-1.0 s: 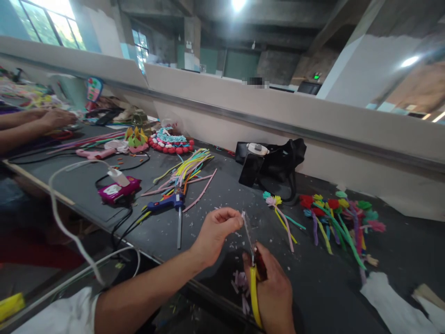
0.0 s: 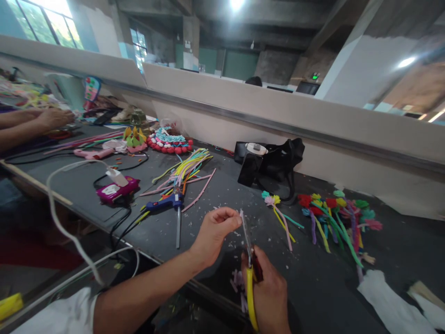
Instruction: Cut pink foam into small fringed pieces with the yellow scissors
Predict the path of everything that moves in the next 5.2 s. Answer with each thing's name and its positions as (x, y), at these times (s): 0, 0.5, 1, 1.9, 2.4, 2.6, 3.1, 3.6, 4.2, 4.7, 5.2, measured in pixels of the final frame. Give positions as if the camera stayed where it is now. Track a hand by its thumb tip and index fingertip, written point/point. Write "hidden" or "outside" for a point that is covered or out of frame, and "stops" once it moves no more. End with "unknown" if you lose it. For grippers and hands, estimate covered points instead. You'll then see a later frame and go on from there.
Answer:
yellow and red handled scissors: (250, 264) (271, 259) (279, 256) (253, 264) (251, 265) (251, 266) (253, 267) (251, 267) (252, 267) (274, 259) (281, 257)
small pink foam piece: (241, 214) (250, 230) (247, 224) (241, 213) (242, 215) (242, 215) (241, 214) (242, 216) (242, 216) (254, 241) (258, 251)
left hand: (243, 220)/(241, 224) (250, 236)/(249, 238) (253, 258)/(252, 258) (242, 220)/(241, 222) (243, 223)/(241, 222) (243, 223)/(241, 222) (242, 222)/(240, 223) (243, 223)/(241, 223) (244, 224)/(241, 224) (251, 248)/(251, 248) (252, 257)/(256, 259)
right hand: (247, 259)/(247, 249) (257, 250)/(259, 240) (262, 248)/(268, 238) (246, 257)/(252, 244) (245, 257)/(248, 249) (245, 258)/(247, 249) (244, 258)/(244, 257) (244, 257)/(246, 250) (242, 260)/(242, 258) (258, 250)/(261, 239) (263, 246)/(270, 237)

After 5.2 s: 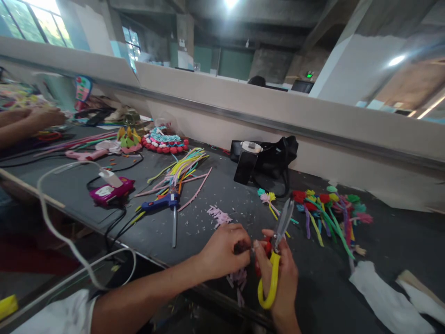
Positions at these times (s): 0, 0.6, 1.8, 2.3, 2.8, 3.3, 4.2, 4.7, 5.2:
yellow and red handled scissors: (275, 252) (256, 257) (246, 260) (248, 259) (269, 245) (274, 240) (289, 247) (298, 251) (294, 250)
pile of untrimmed pink strips: (238, 280) (238, 280) (238, 280) (238, 280) (238, 280) (238, 280) (241, 292) (249, 254) (250, 254)
small pink foam piece: (252, 247) (239, 215) (237, 214) (238, 216) (247, 248) hidden hidden hidden hidden
left hand: (247, 254)/(250, 255) (238, 221)/(238, 224) (238, 219)/(237, 220) (239, 221)/(237, 224) (246, 248)/(247, 251) (225, 233)/(232, 233) (253, 331)/(259, 275) (258, 247)/(259, 230) (252, 245)/(252, 241)
right hand: (257, 242)/(264, 234) (247, 249)/(252, 241) (239, 253)/(241, 253) (241, 253)/(242, 250) (252, 236)/(256, 230) (260, 234)/(264, 228) (275, 236)/(276, 231) (282, 238)/(286, 233) (279, 239)/(282, 233)

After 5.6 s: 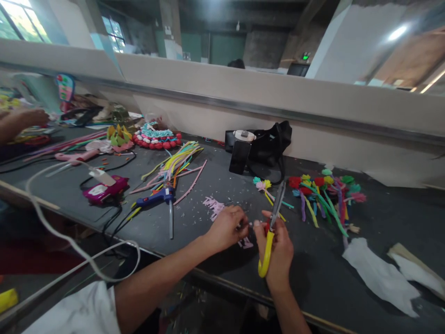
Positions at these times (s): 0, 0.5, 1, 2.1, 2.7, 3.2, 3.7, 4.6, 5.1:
yellow and red handled scissors: (270, 230) (268, 229) (271, 231) (247, 244) (246, 244) (245, 245) (266, 240) (250, 245) (244, 247)
small pink foam piece: hidden (247, 225) (249, 228) (231, 202) (231, 202) (230, 201) (245, 234) (231, 204) (229, 201)
left hand: (246, 227)/(247, 227) (242, 228)/(246, 229) (245, 228)/(248, 230) (233, 207)/(232, 207) (233, 207)/(232, 207) (232, 207)/(231, 206) (244, 240)/(244, 240) (232, 208)/(231, 210) (230, 205)/(230, 207)
right hand: (258, 223)/(264, 214) (253, 221)/(259, 213) (255, 223)/(262, 214) (246, 240)/(247, 227) (244, 241)/(246, 229) (246, 241)/(246, 230) (251, 230)/(257, 219) (241, 238)/(245, 228) (239, 241)/(243, 229)

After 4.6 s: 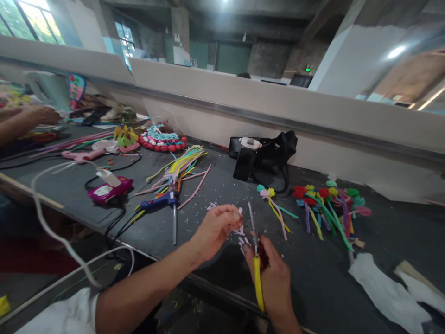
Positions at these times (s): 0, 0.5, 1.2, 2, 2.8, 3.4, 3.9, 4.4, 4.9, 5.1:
yellow and red handled scissors: (257, 255) (250, 257) (247, 258) (247, 260) (260, 256) (277, 250) (280, 249) (261, 254) (246, 258) (247, 259)
small pink foam piece: (240, 212) (238, 209) (238, 210) (237, 209) (242, 215) (254, 245) (256, 241) (242, 214) (238, 209) (237, 210)
left hand: (241, 216)/(240, 217) (240, 213)/(239, 215) (240, 214)/(239, 214) (240, 214)/(238, 213) (242, 221)/(242, 224) (251, 248)/(253, 248) (250, 246)/(252, 247) (242, 221)/(241, 223) (239, 215)/(235, 217) (239, 217)/(235, 217)
right hand: (248, 247)/(251, 237) (245, 250)/(249, 238) (244, 252)/(245, 242) (243, 252)/(241, 244) (250, 246)/(250, 240) (261, 239)/(266, 228) (264, 236)/(270, 227) (254, 243)/(259, 233) (244, 252)/(245, 240) (243, 253)/(245, 240)

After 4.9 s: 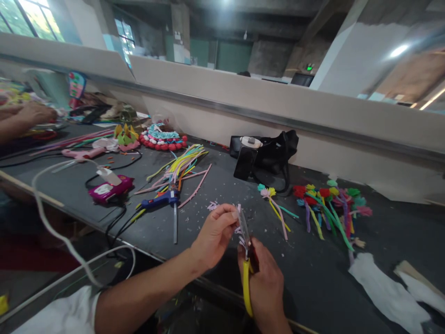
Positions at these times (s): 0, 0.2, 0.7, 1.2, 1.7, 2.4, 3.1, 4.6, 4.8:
yellow and red handled scissors: (247, 257) (247, 258) (247, 258) (252, 257) (284, 252) (279, 254) (250, 258) (285, 252) (283, 252)
small pink foam piece: (238, 209) (238, 209) (238, 209) (238, 209) (256, 243) (257, 246) (239, 211) (256, 247) (256, 247)
left hand: (240, 215)/(236, 216) (240, 216)/(236, 216) (241, 216)/(236, 217) (239, 216)/(237, 218) (251, 249)/(253, 248) (255, 252)/(256, 253) (241, 219)/(238, 219) (250, 253)/(254, 252) (254, 252)/(255, 252)
right hand: (245, 251)/(245, 239) (244, 252)/(245, 240) (245, 252)/(244, 242) (246, 248)/(246, 246) (265, 240)/(271, 230) (263, 240)/(269, 232) (244, 250)/(248, 237) (264, 243)/(271, 230) (264, 241)/(270, 231)

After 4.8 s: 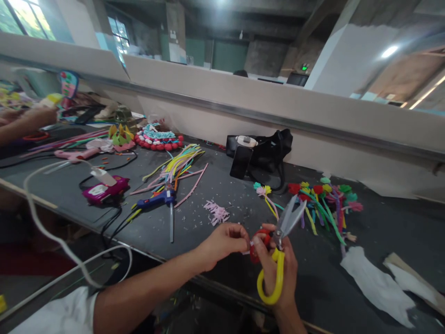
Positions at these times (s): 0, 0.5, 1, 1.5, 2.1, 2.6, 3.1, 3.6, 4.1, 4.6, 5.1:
yellow and red handled scissors: (277, 248) (274, 249) (244, 255) (244, 255) (243, 254) (244, 252) (244, 250) (244, 250) (244, 249) (245, 249) (247, 255)
small pink foam piece: (251, 244) (248, 228) (232, 209) (232, 208) (230, 206) (231, 208) (232, 208) (230, 208) (230, 209) (229, 210) (230, 205)
left hand: (249, 249)/(250, 248) (246, 233)/(246, 235) (234, 214)/(230, 216) (235, 214)/(230, 216) (232, 212)/(229, 215) (233, 213)/(229, 213) (233, 213)/(231, 215) (233, 212)/(229, 213) stops
right hand: (258, 238)/(264, 228) (259, 238)/(263, 229) (239, 249)/(242, 236) (241, 249)/(244, 237) (242, 248)/(245, 237) (245, 247)/(246, 236) (247, 247)/(246, 237) (254, 254)/(249, 235) (255, 256)/(250, 235) (255, 252)/(250, 234) (241, 246)/(244, 241)

